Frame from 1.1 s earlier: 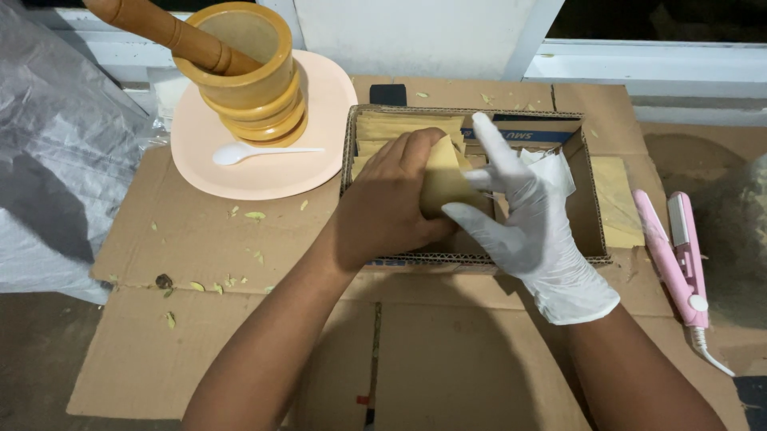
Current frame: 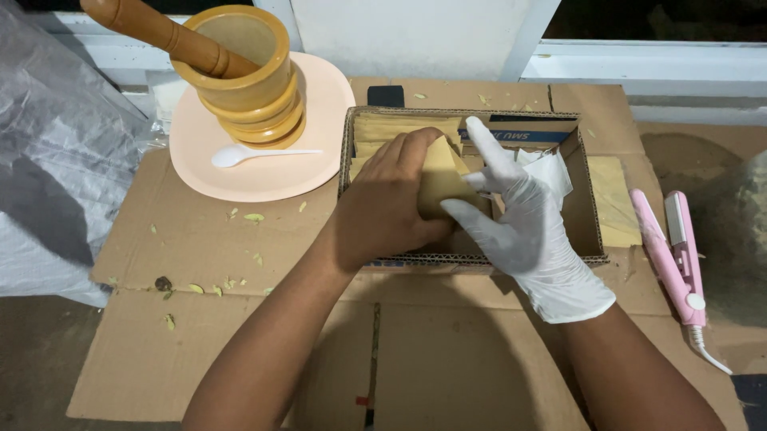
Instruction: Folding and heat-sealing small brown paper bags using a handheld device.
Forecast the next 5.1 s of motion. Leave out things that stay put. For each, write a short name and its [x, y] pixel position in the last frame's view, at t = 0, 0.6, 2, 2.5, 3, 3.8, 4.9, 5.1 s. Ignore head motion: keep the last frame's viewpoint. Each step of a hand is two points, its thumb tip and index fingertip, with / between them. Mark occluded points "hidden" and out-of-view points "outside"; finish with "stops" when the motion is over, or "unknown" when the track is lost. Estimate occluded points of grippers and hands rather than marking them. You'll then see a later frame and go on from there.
right hand: [448, 200]/[475, 122] [449, 200]/[472, 124] [475, 174]/[521, 109] [480, 168]/[516, 111] [482, 171]/[521, 111] [498, 163]/[534, 108] [474, 177]/[521, 108] [454, 192]/[497, 107]

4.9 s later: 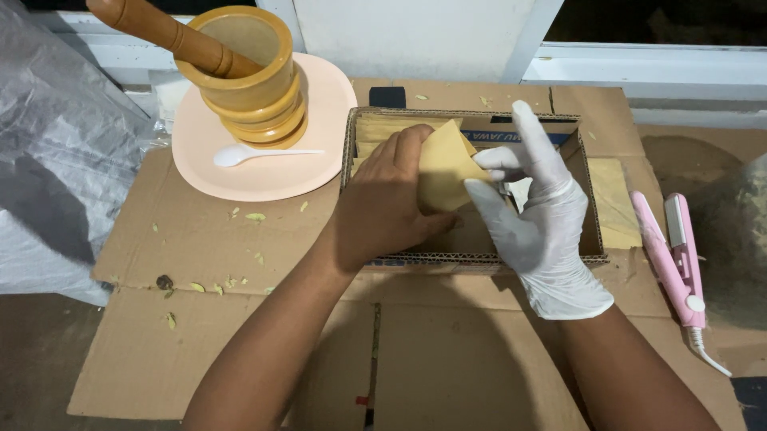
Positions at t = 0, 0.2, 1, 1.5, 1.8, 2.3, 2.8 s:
right hand: [474, 178]/[521, 109] [455, 193]/[497, 108] [452, 201]/[489, 119] [452, 195]/[501, 107] [448, 199]/[488, 117] [464, 184]/[512, 109] [460, 189]/[481, 123]

